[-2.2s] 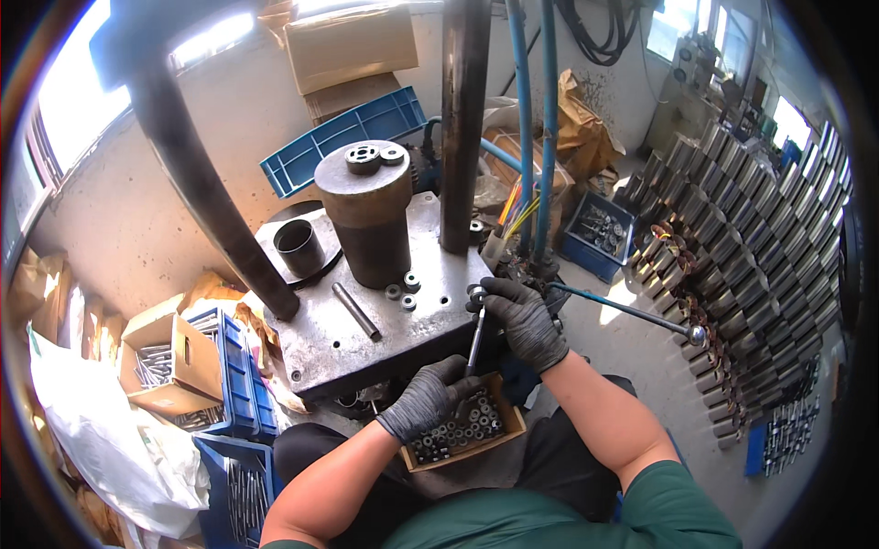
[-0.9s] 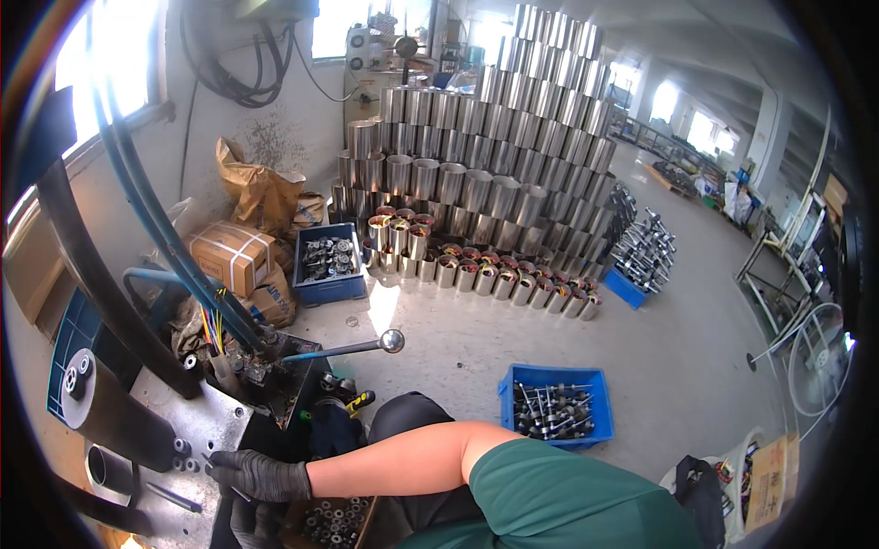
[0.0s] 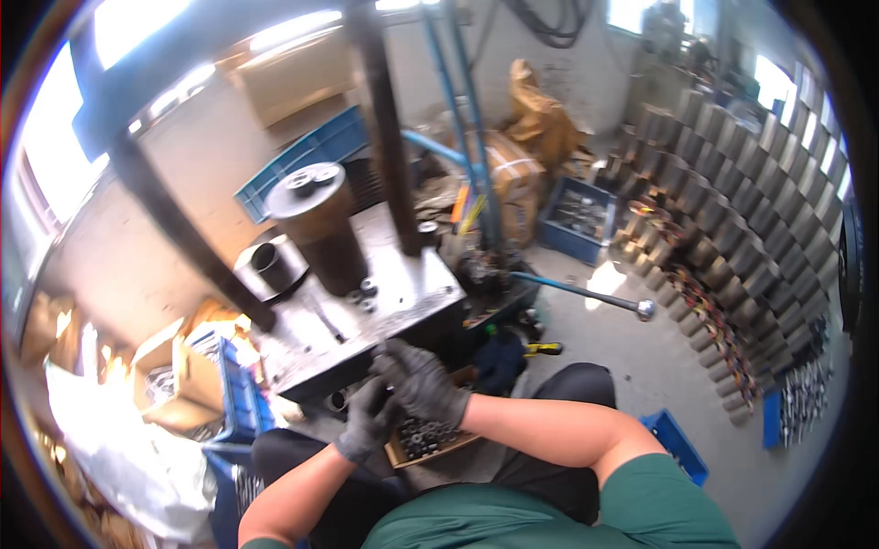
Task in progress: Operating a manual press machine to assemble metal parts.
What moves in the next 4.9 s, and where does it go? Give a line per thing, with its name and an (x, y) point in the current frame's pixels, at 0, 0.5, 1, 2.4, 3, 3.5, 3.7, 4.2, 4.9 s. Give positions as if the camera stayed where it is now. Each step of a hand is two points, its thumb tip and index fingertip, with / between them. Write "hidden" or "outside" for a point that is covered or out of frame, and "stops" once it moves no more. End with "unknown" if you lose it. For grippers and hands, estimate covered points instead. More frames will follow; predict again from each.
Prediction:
steel shaft: (382, 349) (387, 375) (370, 359) (286, 159) (284, 164) (292, 156) (289, 153) (288, 155) (297, 154)
dark steel sleeve tube: (325, 320) (325, 320) (320, 320) (267, 103) (240, 117) (276, 95) (268, 95) (259, 101) (282, 97)
blue press lever with ball knob: (582, 292) (582, 292) (559, 286) (550, 284) (557, 287) (559, 287) (560, 286) (560, 287) (569, 305)
small steel collar: hidden (380, 368) (358, 347) (281, 142) (270, 146) (288, 138) (284, 137) (279, 140) (293, 140)
left hand: (397, 392)/(398, 381) (393, 376)/(396, 371) (376, 352)/(381, 358) (297, 150)/(299, 153) (287, 151)/(290, 153) (302, 151)/(304, 152) (301, 149)/(302, 149) (295, 146)/(299, 145) (306, 153)/(305, 152)
right hand: (376, 365)/(375, 359) (436, 318)/(433, 276) (590, 280)/(588, 266) (575, 324)/(578, 301) (583, 331)/(583, 303) (584, 329)/(581, 303) (585, 329)/(585, 304) (589, 329)/(587, 304) (603, 368)/(596, 350)

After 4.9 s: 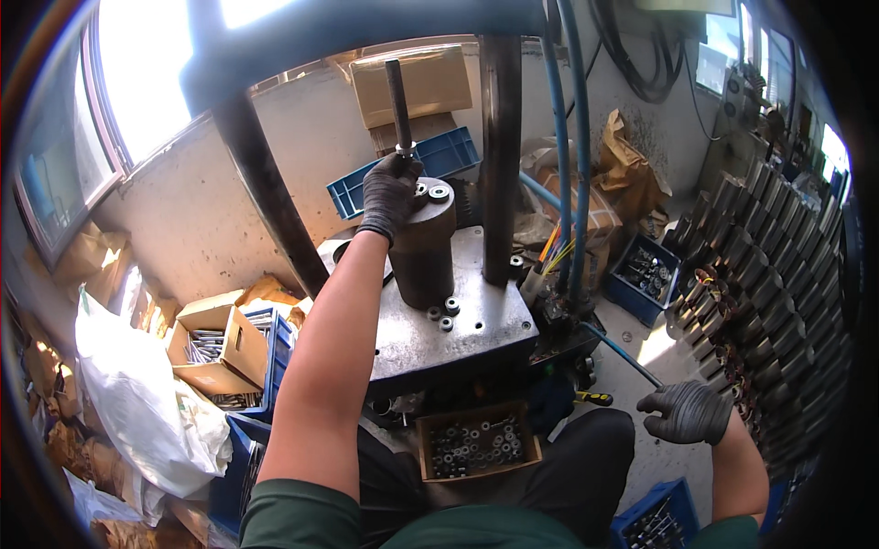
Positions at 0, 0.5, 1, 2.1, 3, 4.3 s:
steel shaft: (407, 162) (409, 160) (411, 162) (410, 173) (408, 169) (411, 180)
dark steel sleeve tube: (398, 103) (400, 102) (402, 102) (397, 110) (397, 112) (399, 121)
blue press lever with ball knob: (629, 360) (630, 366) (628, 363) (633, 287) (629, 359) (629, 275)
small steel collar: (405, 148) (408, 146) (408, 149) (407, 158) (407, 157) (410, 167)
left hand: (416, 164)/(414, 162) (421, 165)/(416, 161) (422, 163)/(419, 162) (405, 153)/(397, 152) (406, 155)/(411, 154) (386, 162)/(395, 151)
right hand: (650, 424)/(646, 406) (647, 435)/(652, 428) (648, 428)/(649, 417) (659, 198)/(664, 184) (654, 417)/(650, 403) (640, 167)/(647, 154)

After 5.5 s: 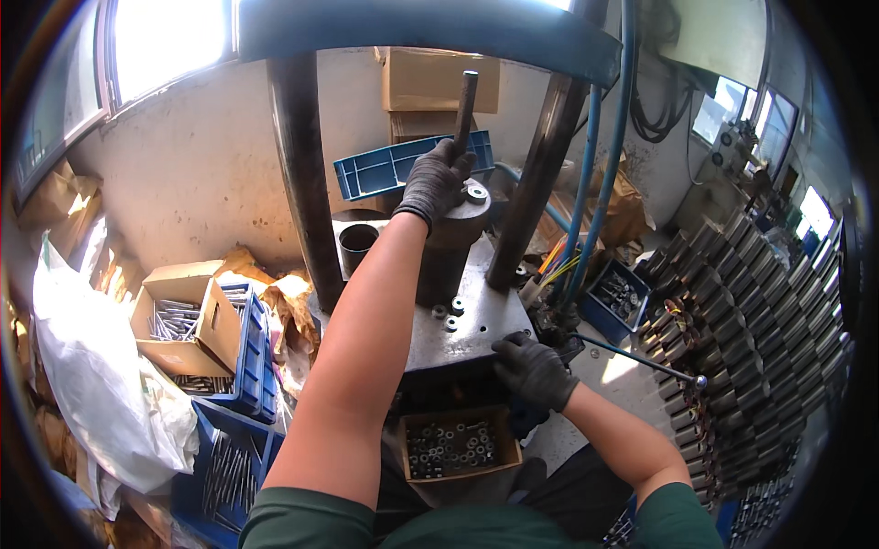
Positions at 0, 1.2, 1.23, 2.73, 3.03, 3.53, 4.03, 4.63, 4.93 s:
steel shaft: hidden (438, 167) (437, 163) (444, 161) (453, 164) (463, 163) stops
dark steel sleeve tube: (466, 111) (392, 129) (379, 135) (412, 100) (431, 97) (469, 87) stops
blue press lever with ball knob: (641, 360) (641, 360) (641, 360) (630, 357) (638, 319) (636, 314) (620, 359) (620, 369) (617, 375)
perforated round rotor core: hidden (452, 175) (451, 170) (454, 167) (461, 169) (470, 168) stops
left hand: (471, 156)/(463, 154) (450, 151)/(440, 150) (442, 148)/(433, 146) (448, 127)/(443, 134) (461, 130)/(454, 135) (481, 129)/(472, 133) stops
right hand: (501, 368)/(499, 351) (462, 197)/(468, 185) (462, 196)/(468, 185) (657, 376)/(662, 368) (663, 273)/(676, 247) (662, 261)/(668, 245) (649, 401)/(644, 383) (645, 422)/(640, 410) (640, 435)/(637, 428)

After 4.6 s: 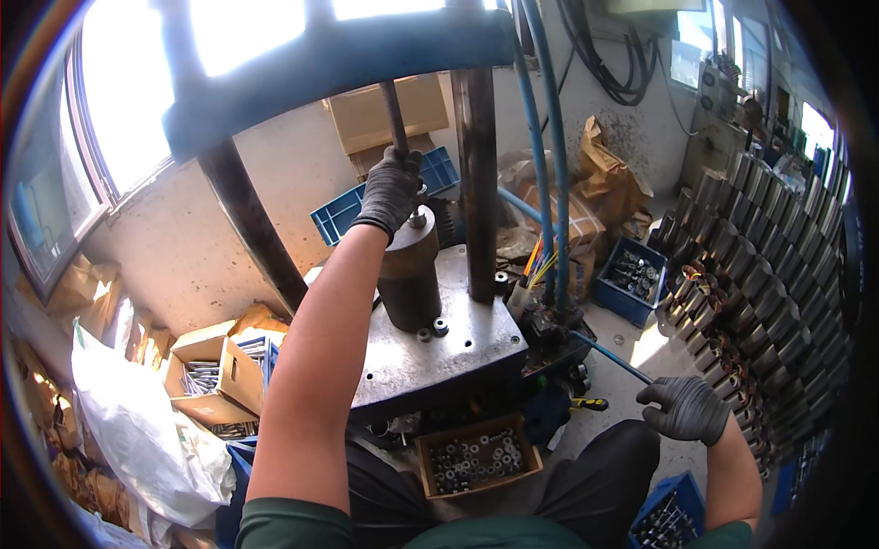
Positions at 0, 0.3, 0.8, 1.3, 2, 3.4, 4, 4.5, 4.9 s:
steel shaft: (411, 189) (411, 188) (411, 191) (413, 189) (412, 190) (411, 191) (420, 287) (415, 371) (447, 394)
dark steel sleeve tube: (394, 117) (395, 118) (395, 118) (397, 119) (397, 121) (394, 126) (342, 248) (385, 341) (388, 346)
blue press lever with ball knob: (618, 361) (619, 367) (621, 297) (618, 374) (618, 365) (628, 304) (624, 306) (589, 364) (589, 364)
perforated round rotor core: (415, 194) (416, 193) (417, 195) (419, 194) (418, 195) (415, 197) (431, 291) (420, 377) (465, 409)
small steel collar: (416, 221) (416, 221) (416, 221) (416, 221) (416, 221) (416, 219) (424, 321) (430, 387) (477, 415)
left hand: (418, 157)/(415, 159) (418, 157)/(414, 159) (416, 159)/(413, 159) (418, 157)/(412, 161) (418, 160)/(411, 161) (417, 160)/(413, 162) (399, 270)/(411, 266) (401, 347)/(416, 352) (454, 370)/(464, 377)
right hand: (650, 416)/(646, 402) (650, 430)/(648, 422) (633, 216)/(645, 182) (642, 434)/(640, 422) (646, 421)/(642, 413) (638, 240)/(648, 235) (639, 236)/(646, 226) (614, 388)/(611, 375) (528, 389)/(523, 383)

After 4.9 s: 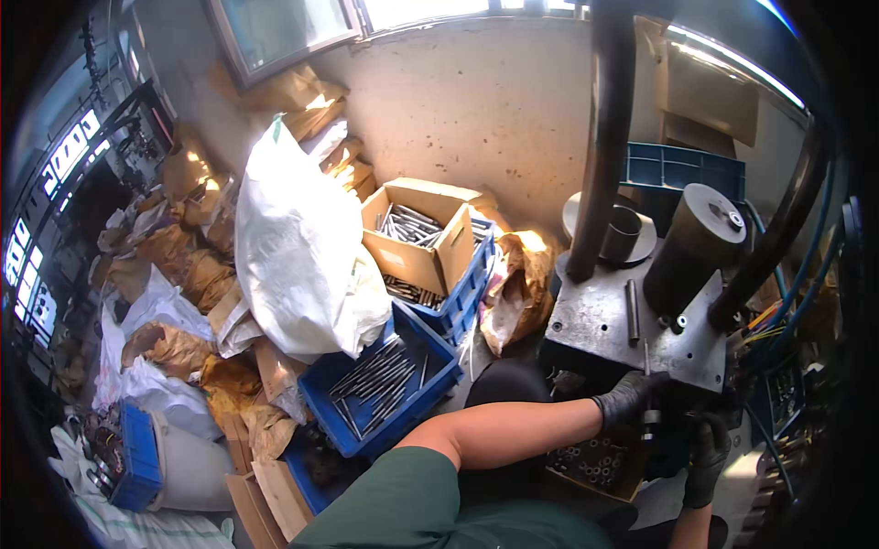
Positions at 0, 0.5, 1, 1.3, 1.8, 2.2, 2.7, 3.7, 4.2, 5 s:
steel shaft: (648, 388) hidden hidden hidden (651, 426) (710, 452) outside hidden hidden hidden
perforated round rotor core: (651, 412) (653, 407) (655, 401) (656, 398) (651, 411) (715, 439) outside hidden hidden hidden
small steel collar: (650, 423) hidden hidden hidden hidden (701, 399) outside hidden hidden hidden
left hand: (670, 372)/(671, 383) (673, 444)/(692, 426) (671, 430)/(681, 414) (659, 406)/(669, 380) (668, 397)/(668, 381) (654, 379)/(667, 375) (630, 413)/(643, 410) (608, 436)/(614, 423) (575, 449)/(578, 432) (425, 400)/(424, 378)
right hand: (698, 429)/(698, 421) (675, 436)/(686, 413) (692, 418)/(671, 405) (686, 434)/(681, 424) (636, 447)/(639, 428) (690, 488)/(693, 470) outside outside (594, 468)/(601, 456) (686, 458)/(693, 439)

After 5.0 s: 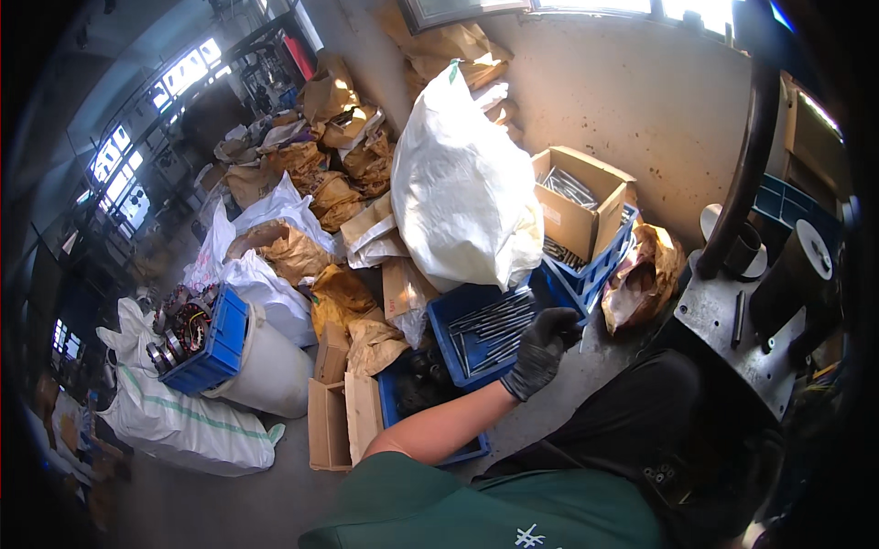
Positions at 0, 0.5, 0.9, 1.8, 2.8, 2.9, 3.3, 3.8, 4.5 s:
small open cardboard box: (345, 421) (345, 421) (345, 421) (345, 421) (345, 421) (345, 421) (345, 421) (345, 421) (368, 422)
left hand: (563, 342)/(571, 321) (479, 427)/(482, 418) (494, 404)/(497, 397) (394, 411)/(391, 414) (415, 383)/(401, 381) (414, 384)/(400, 379) (411, 398)/(397, 400) (418, 405)/(417, 413) (363, 380)/(355, 385)
right hand: (749, 457)/(757, 442) (730, 445)/(740, 437) (733, 443)/(740, 446) (744, 445)/(745, 430) (742, 467)/(742, 464) (742, 469)/(741, 465) (738, 468)/(737, 463) (729, 477)/(730, 466) (720, 468)/(718, 457)

